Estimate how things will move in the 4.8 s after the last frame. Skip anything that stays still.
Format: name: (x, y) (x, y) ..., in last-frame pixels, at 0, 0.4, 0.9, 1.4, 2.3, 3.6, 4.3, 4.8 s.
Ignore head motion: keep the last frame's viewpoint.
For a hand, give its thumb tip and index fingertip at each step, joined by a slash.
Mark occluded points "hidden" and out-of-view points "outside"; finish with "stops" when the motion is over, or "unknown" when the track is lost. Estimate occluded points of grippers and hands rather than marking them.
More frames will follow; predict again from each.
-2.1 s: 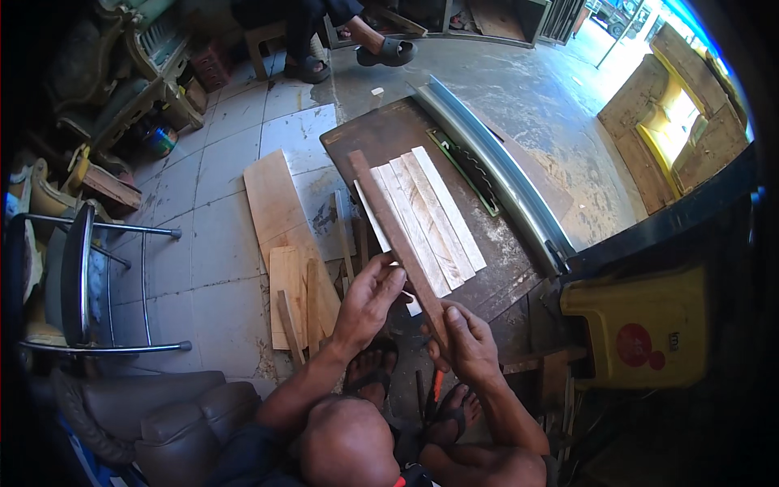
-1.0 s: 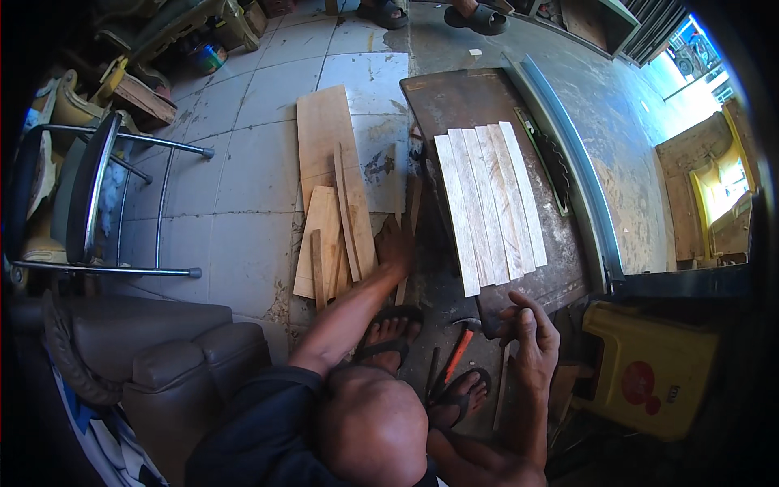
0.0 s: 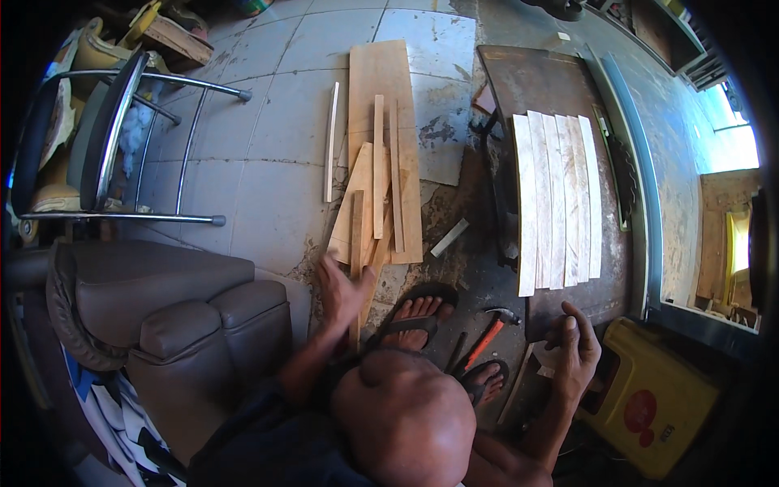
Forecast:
pair of light wooden strips: (364, 262) (360, 247) (325, 257) (313, 165) (323, 137) hidden hidden hidden
bunch of pale wooden slats: (557, 201) (557, 201) (557, 201) (557, 201) (557, 201) (461, 162) (359, 162) (359, 162)
thick rectangular wooden block: (359, 205) (359, 205) (359, 205) (359, 205) (367, 204) (390, 185) (518, 196) (546, 240)
left hand: (362, 266)/(335, 249) (365, 282)/(368, 272) (330, 311)/(335, 296) (324, 193)/(306, 183) (370, 195)/(353, 175) (362, 186)/(388, 174) (476, 184)/(423, 147) (509, 211)/(449, 167)
right hand: (570, 319)/(563, 306) (567, 311)/(560, 298) (565, 310)/(558, 299) (561, 310)/(554, 297) (553, 311)/(546, 299) (468, 218)/(504, 190) (518, 329)/(519, 278) (575, 303)/(558, 301)

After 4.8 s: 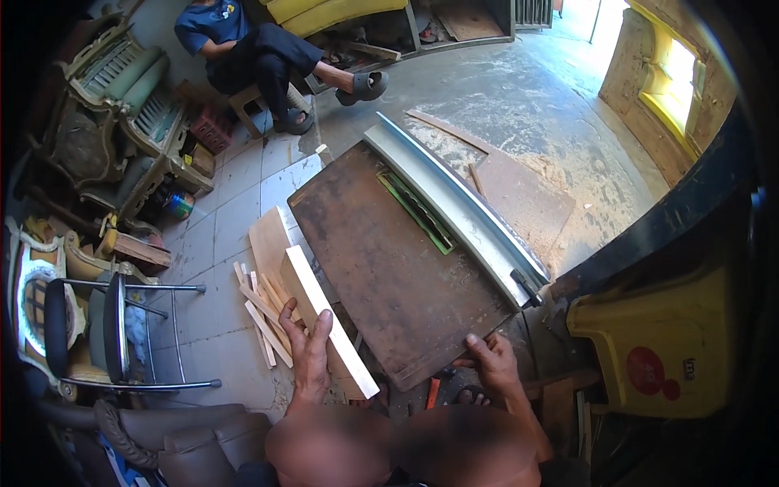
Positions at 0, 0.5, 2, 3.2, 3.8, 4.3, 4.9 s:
thick rectangular wooden block: (326, 323) (365, 313) (408, 297) stops
left hand: (324, 312)/(295, 301) (373, 309)/(342, 282) (291, 333)/(285, 318) (401, 343)/(383, 323) (367, 446)/(364, 385) (416, 373)/(412, 346) (316, 317)/(317, 313)
right hand: (469, 337)/(464, 341) (461, 351)/(465, 358) (467, 363)/(473, 363) (496, 352)/(489, 368) (486, 351)/(480, 366) (483, 356)/(477, 365) (503, 354)/(497, 367)

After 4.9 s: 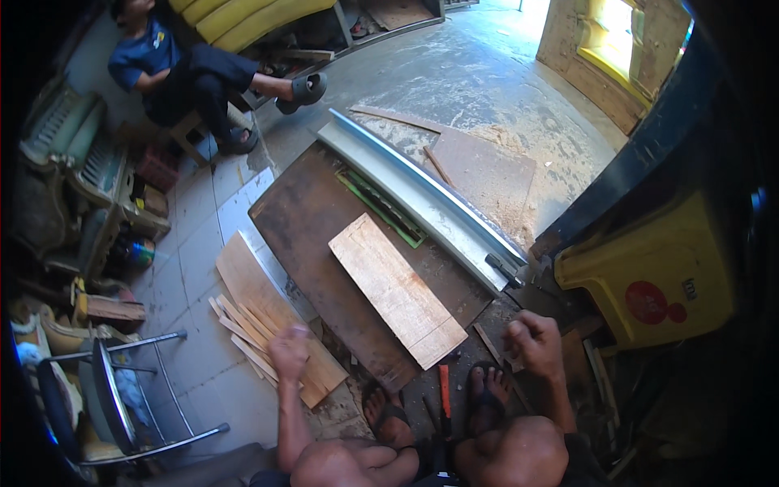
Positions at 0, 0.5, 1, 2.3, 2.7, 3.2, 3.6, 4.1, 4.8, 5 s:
left hand: (309, 332)/(310, 328) (310, 120)/(303, 130) (314, 129)/(307, 143) (318, 128)/(315, 137) (315, 129)/(310, 139) (313, 129)/(306, 141) (323, 126)/(319, 140) (332, 135)/(323, 140) (333, 155)/(327, 162) (295, 129)/(288, 131)
right hand: (510, 323)/(506, 338) (530, 325)/(526, 332) (534, 317)/(531, 323) (547, 303)/(542, 315) (549, 304)/(545, 316) (553, 308)/(549, 318) (554, 310)/(549, 316) (541, 302)/(537, 309) (536, 338)/(534, 343) (540, 366)/(539, 365)

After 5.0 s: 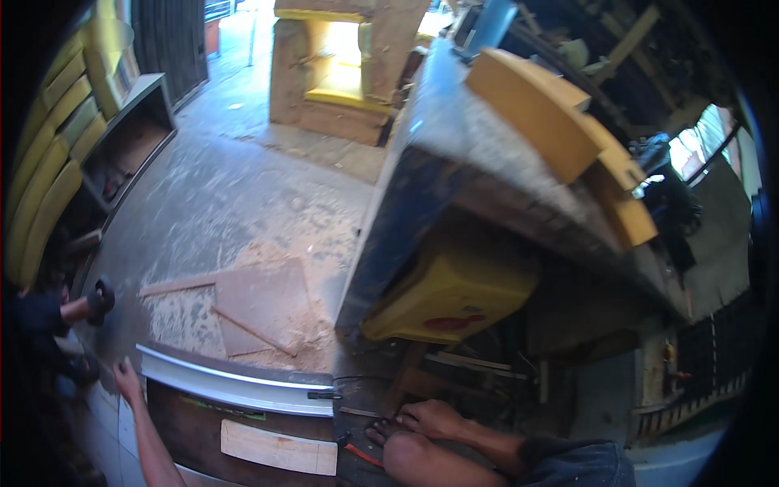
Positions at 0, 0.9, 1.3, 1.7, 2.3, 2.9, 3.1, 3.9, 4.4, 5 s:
yellow-handled screwdriver: hidden (693, 349) (693, 349) (685, 354) (668, 393) (670, 389) (670, 389) (678, 392) stops
left hand: (141, 359)/(136, 359) (555, 438)/(549, 427) (624, 287)/(618, 281) (632, 273)/(623, 267) (632, 270)/(631, 266) (636, 272)/(629, 266) (639, 274)/(630, 267) (637, 269)/(628, 262) (633, 265)/(624, 253) (636, 264)/(624, 252)
right hand: (409, 421)/(411, 416) outside (627, 473)/(617, 475) (679, 364)/(680, 353) (663, 403)/(662, 389) (663, 400)/(666, 385) (663, 400)/(667, 385) (671, 368)/(677, 355) (668, 370)/(677, 346) (670, 366)/(682, 345)

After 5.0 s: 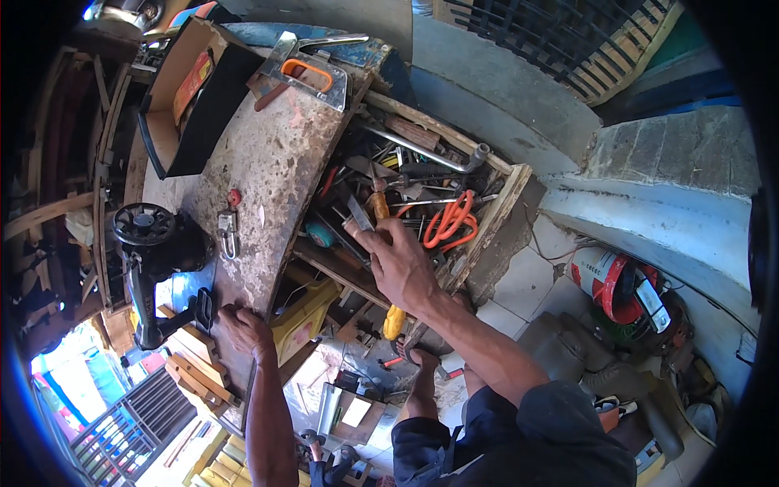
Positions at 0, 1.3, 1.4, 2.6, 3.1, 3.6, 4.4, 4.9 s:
flat metal file: (365, 222) (366, 236) (362, 238) (367, 220) (362, 227) stops
right hand: (375, 258)/(353, 226) (370, 260)/(365, 243) (367, 261)/(362, 244) (385, 241)/(378, 230) (378, 246)/(372, 235) stops

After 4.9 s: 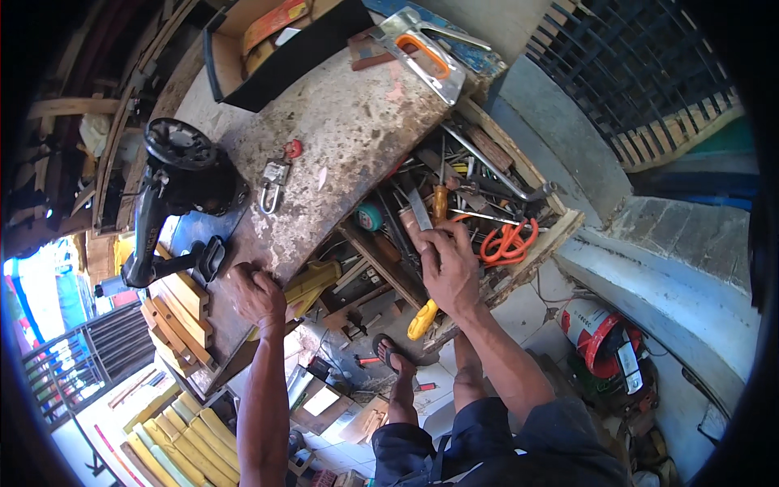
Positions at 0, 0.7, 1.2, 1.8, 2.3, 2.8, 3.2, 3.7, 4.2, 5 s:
flat metal file: (422, 215) (429, 230) hidden hidden hidden hidden hidden hidden hidden hidden
left hand: (257, 269)/(252, 266) (379, 358)/(369, 353) (418, 407)/(424, 408) (392, 409)/(401, 402) (384, 359)/(394, 356) (365, 277)/(363, 273) (369, 277)/(368, 270) (374, 279)/(374, 269) (374, 278)/(374, 269) (371, 272)/(370, 265)
right hand: (428, 249)/(427, 234) (422, 328)/(416, 311) (374, 372)/(369, 357) (350, 374)/(354, 362) (385, 330)/(391, 320) (396, 255)/(400, 246) (397, 259)/(397, 255) (401, 266)/(400, 262) (402, 265)/(401, 261) (389, 284)/(390, 279)

